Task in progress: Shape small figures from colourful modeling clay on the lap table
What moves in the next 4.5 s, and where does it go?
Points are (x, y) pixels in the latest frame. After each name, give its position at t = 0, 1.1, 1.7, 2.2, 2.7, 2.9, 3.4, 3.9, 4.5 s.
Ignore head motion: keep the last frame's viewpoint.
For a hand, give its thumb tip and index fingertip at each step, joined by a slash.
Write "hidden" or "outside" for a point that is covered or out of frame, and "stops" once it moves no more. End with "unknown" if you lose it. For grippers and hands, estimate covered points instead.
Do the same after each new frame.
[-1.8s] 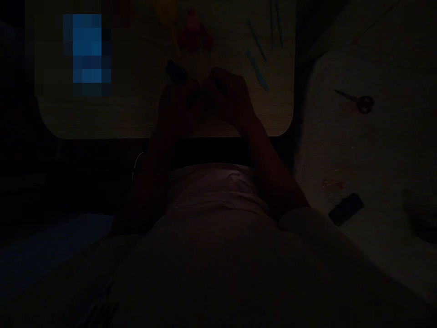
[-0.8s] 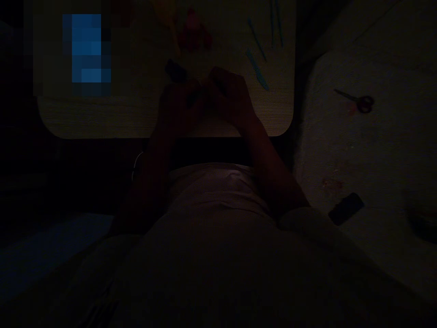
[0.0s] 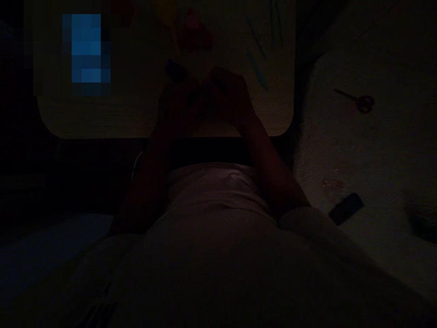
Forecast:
right hand: (197, 73)/(207, 93) (193, 81)/(207, 93) (194, 81)/(205, 93) (199, 75)/(209, 93) (197, 75)/(207, 94) (199, 77)/(206, 93) (196, 82)/(205, 94) (199, 77)/(206, 93) (199, 75)/(207, 93)

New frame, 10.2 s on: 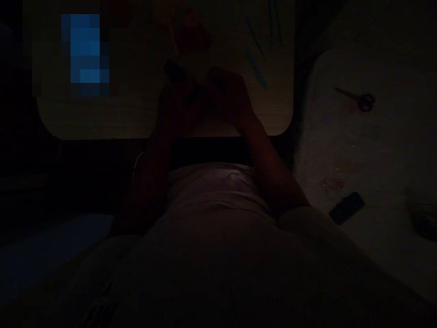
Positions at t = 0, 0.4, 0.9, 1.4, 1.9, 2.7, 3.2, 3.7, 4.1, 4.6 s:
right hand: (196, 74)/(205, 92) (196, 77)/(203, 93) (192, 83)/(202, 92) (197, 75)/(204, 93) (196, 76)/(203, 92) (196, 75)/(207, 93) (198, 69)/(206, 92) (194, 74)/(205, 93) (193, 78)/(206, 93) (196, 73)/(208, 93)

